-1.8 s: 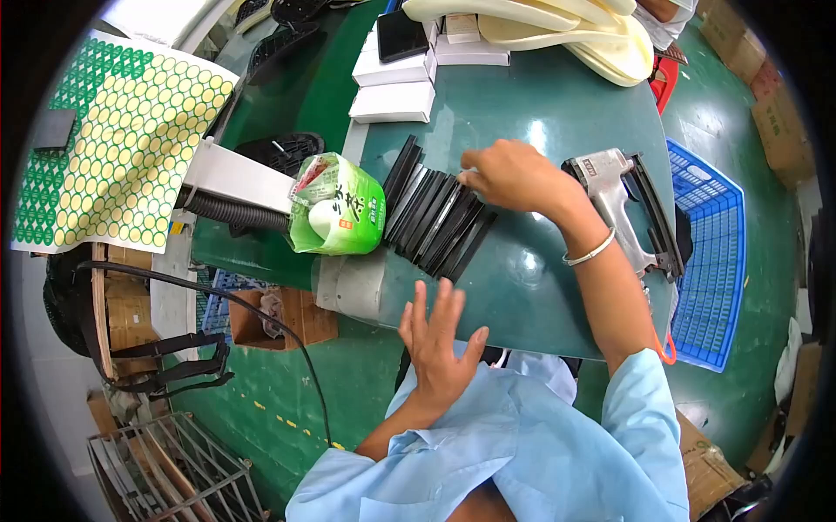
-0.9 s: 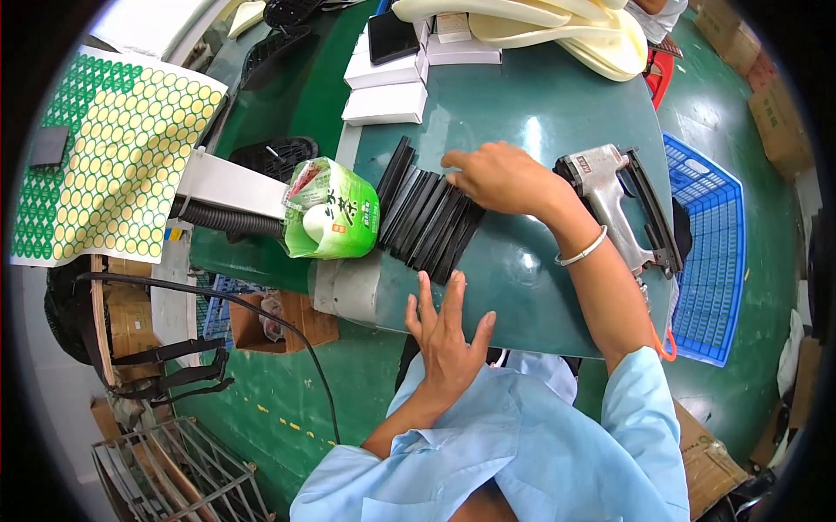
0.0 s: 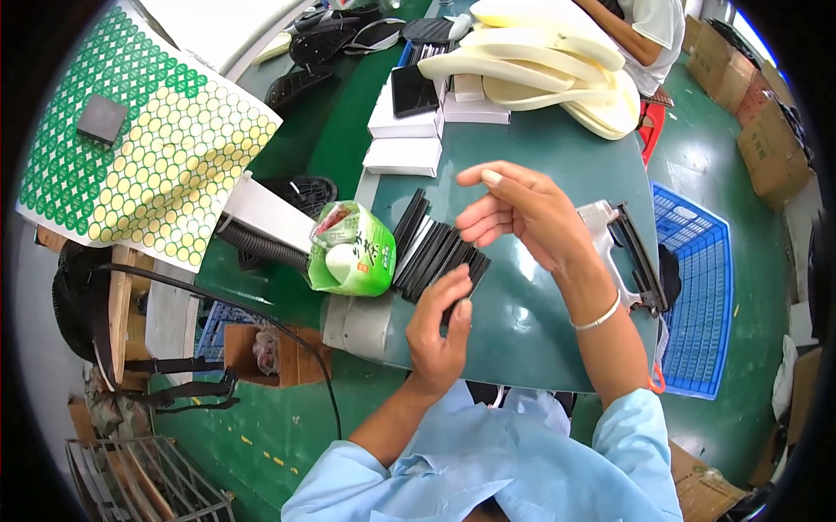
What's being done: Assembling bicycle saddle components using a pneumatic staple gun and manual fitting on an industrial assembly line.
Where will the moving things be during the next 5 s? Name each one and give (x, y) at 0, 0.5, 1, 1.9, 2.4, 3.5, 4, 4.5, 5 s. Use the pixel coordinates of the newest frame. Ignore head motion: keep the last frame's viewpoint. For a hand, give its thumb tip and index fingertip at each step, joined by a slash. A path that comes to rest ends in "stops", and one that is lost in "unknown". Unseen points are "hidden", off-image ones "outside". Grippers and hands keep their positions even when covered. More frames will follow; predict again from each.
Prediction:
left hand: (466, 301)/(467, 285) (505, 253)/(500, 225) (493, 255)/(506, 234) (504, 259)/(514, 245) (500, 254)/(507, 242) (494, 260)/(497, 254) (493, 247)/(493, 240) (498, 250)/(506, 239) (503, 269)/(504, 258)
right hand: (486, 175)/(460, 184) (580, 210)/(534, 189) (577, 220)/(523, 195) (524, 254)/(527, 219) (522, 262)/(518, 235) (531, 261)/(510, 226) (537, 248)/(528, 211) (544, 238)/(529, 213) (535, 244)/(524, 226)

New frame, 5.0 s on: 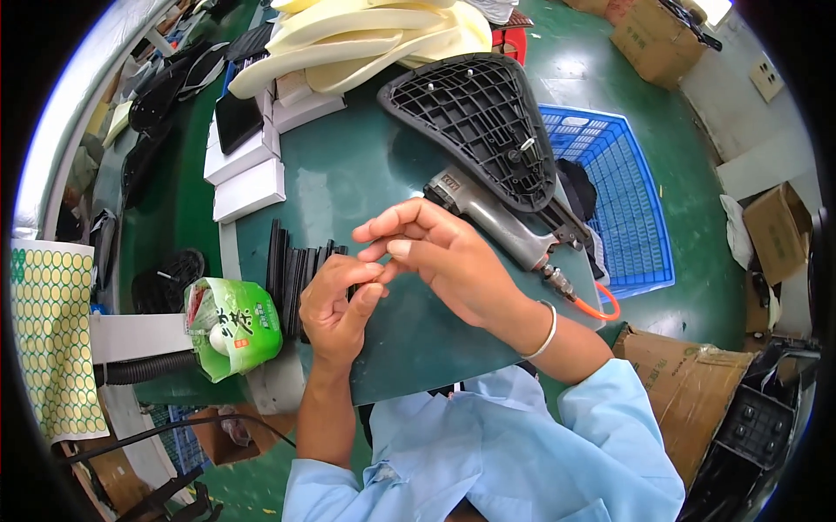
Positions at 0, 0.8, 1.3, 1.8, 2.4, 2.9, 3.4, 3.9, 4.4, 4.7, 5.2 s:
grey pneumatic staple gun: (496, 222) (490, 209) (486, 202) (541, 229) (556, 381) (547, 392) (531, 411) (529, 423) (530, 406) (527, 417) (520, 429)
black bicycle saddle: (479, 124) (472, 145) (378, 323) (389, 339) (428, 327) (426, 329) (423, 336) (432, 320) (453, 298) (449, 300) (445, 297)
left hand: (378, 286)/(376, 272) (352, 274)/(371, 255) (340, 371)/(332, 333) (362, 367)/(348, 333) (413, 364)/(370, 311) (412, 363)/(372, 310) (412, 362)/(372, 309) (417, 334)/(384, 285) (439, 303)/(402, 261) (435, 303)/(402, 265) (428, 298)/(394, 264)
right hand: (399, 247)/(381, 231) (539, 145)/(524, 138) (502, 256)/(508, 219) (543, 269)/(545, 225) (549, 420)/(550, 389) (536, 432)/(540, 395) (524, 449)/(526, 422) (522, 455)/(524, 431) (524, 443)/(529, 415) (519, 454)/(524, 424) (510, 466)/(512, 437)

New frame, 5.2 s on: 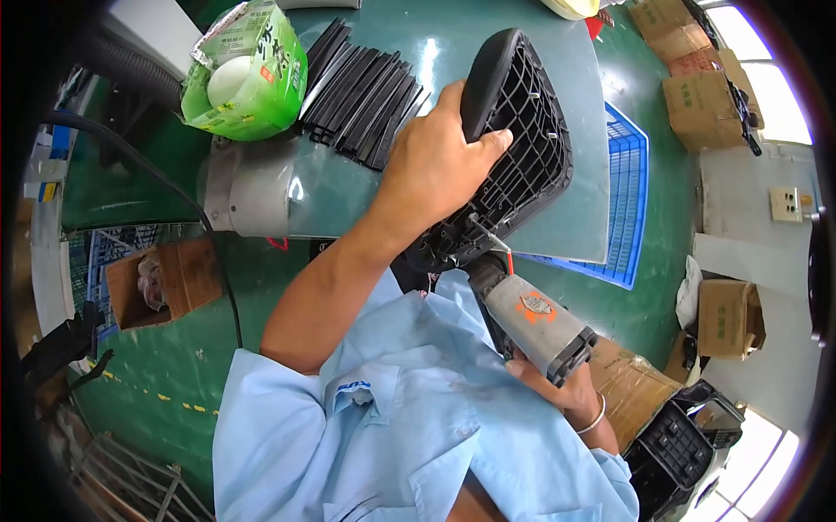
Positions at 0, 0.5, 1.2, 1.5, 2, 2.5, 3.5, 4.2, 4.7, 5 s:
grey pneumatic staple gun: (533, 324) (514, 314) (553, 296) (546, 283) (539, 278) (537, 284) (558, 287) (563, 277) (549, 285) (558, 299)
black bicycle saddle: (512, 146) (512, 147) (514, 102) (515, 101) (466, 95) (445, 104) (395, 153) (415, 155) stops
left hand: (505, 134)/(472, 95) (502, 138)/(471, 97) (502, 111)/(463, 81) (503, 116)/(466, 84) (449, 129)/(403, 105) (428, 162)/(390, 129) (266, 162)/(274, 130) (297, 167)/(290, 128) (297, 172)/(295, 134) (300, 177)/(296, 138)
right hand: (504, 371)/(510, 337) (492, 362)/(496, 324) (529, 333)/(535, 323) (525, 317)/(532, 298) (516, 321)/(514, 298) (528, 326)/(509, 303) (537, 332)/(537, 299) (545, 315)/(532, 287) (530, 332)/(527, 295) (533, 343)/(531, 303)

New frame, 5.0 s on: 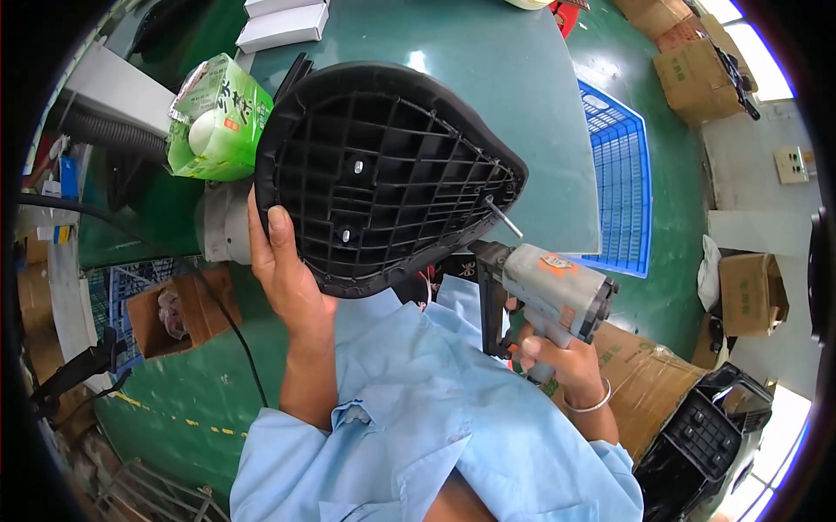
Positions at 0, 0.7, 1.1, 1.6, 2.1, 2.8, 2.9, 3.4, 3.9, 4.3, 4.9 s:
grey pneumatic staple gun: (543, 295) (525, 309) (515, 310) (551, 294) (525, 305) (547, 305) (554, 308) (538, 311) (530, 317) (528, 310) (525, 323)
black bicycle saddle: (379, 176) (391, 184) (395, 187) (435, 155) (436, 154) (445, 167) (455, 157) (456, 157) (432, 162) (422, 166) (408, 177)
left hand: (270, 209)/(269, 174) (286, 231)/(278, 191) (293, 239)/(278, 196) (349, 203)/(339, 166) (352, 200)/(342, 164) (420, 147)/(392, 108) (430, 140)/(400, 105) (431, 146)/(402, 116) (402, 166)/(369, 137) (384, 193)/(349, 165) (372, 216)/(327, 189)
right hand: (520, 343)/(517, 302) (503, 361)/(504, 328) (495, 366)/(504, 349) (522, 339)/(529, 314) (501, 357)/(511, 339) (520, 352)/(531, 337) (523, 352)/(535, 337) (510, 356)/(517, 319) (503, 364)/(508, 329) (502, 358)/(506, 331) (497, 372)/(508, 357)

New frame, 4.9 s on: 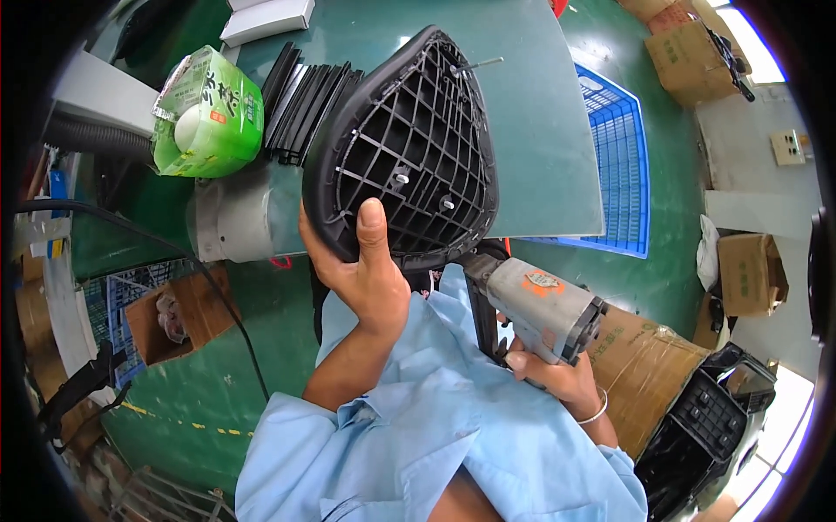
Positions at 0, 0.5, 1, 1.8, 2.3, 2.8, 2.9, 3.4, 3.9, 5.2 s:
grey pneumatic staple gun: (533, 308) (530, 301) (551, 289) (525, 288) (511, 294) (564, 288) (562, 286) (533, 271) (529, 285) (533, 279)
black bicycle saddle: (408, 159) (406, 167) (442, 127) (432, 139) (447, 137) (435, 114) (444, 112) (448, 108) (432, 113) (430, 120)
left hand: (371, 202)/(321, 177) (350, 203)/(309, 158) (370, 192)/(329, 148) (386, 229)/(328, 180) (383, 259)/(323, 164) (392, 160)/(365, 122) (401, 159)/(355, 118) (413, 174)/(349, 121) (405, 188)/(339, 144) (371, 154)/(377, 145)
right hand: (506, 360)/(516, 343) (509, 351)/(508, 321) (522, 333)/(528, 311) (509, 343)/(505, 300) (505, 349)/(499, 308) (536, 329)/(541, 289) (540, 325)/(543, 290) (516, 316)/(519, 292) (516, 337)/(508, 289) (519, 327)/(514, 285)

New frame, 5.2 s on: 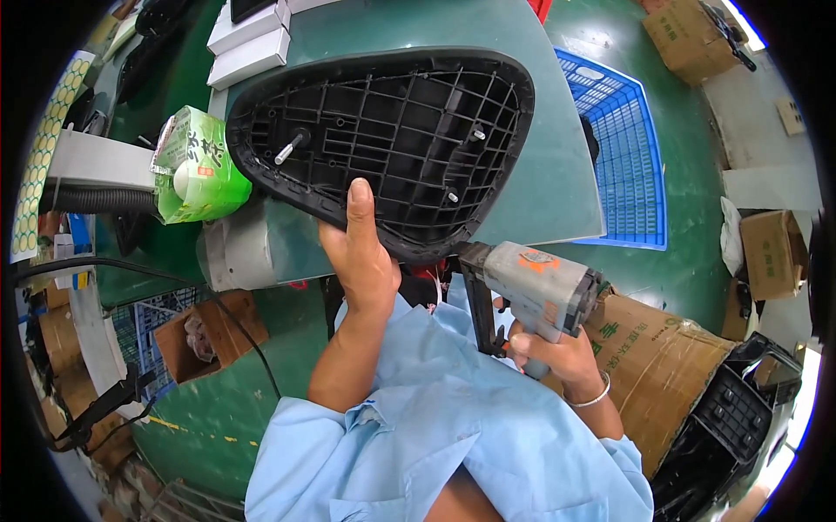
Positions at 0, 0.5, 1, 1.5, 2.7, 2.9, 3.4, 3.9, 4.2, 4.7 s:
grey pneumatic staple gun: (528, 290) (527, 297) (536, 296) (555, 287) (620, 191) (536, 83) (513, 83) (513, 94) stops
black bicycle saddle: (398, 146) (384, 154) (380, 172) (401, 182) (379, 207) (370, 193) (378, 204) stops
left hand: (348, 186)/(357, 174) (345, 204)/(353, 185) (339, 235)/(362, 209) (360, 256)/(370, 229) (341, 271)/(378, 233) (342, 266)/(387, 237) (190, 298)/(188, 271) unknown
right hand: (510, 341)/(507, 298) (511, 351)/(501, 314) (521, 344)/(517, 306) (536, 336)/(534, 291) (598, 218)/(613, 166) (549, 127)/(568, 70) (506, 119)/(510, 74) (488, 65)/(494, 44) (385, 9)/outside unknown

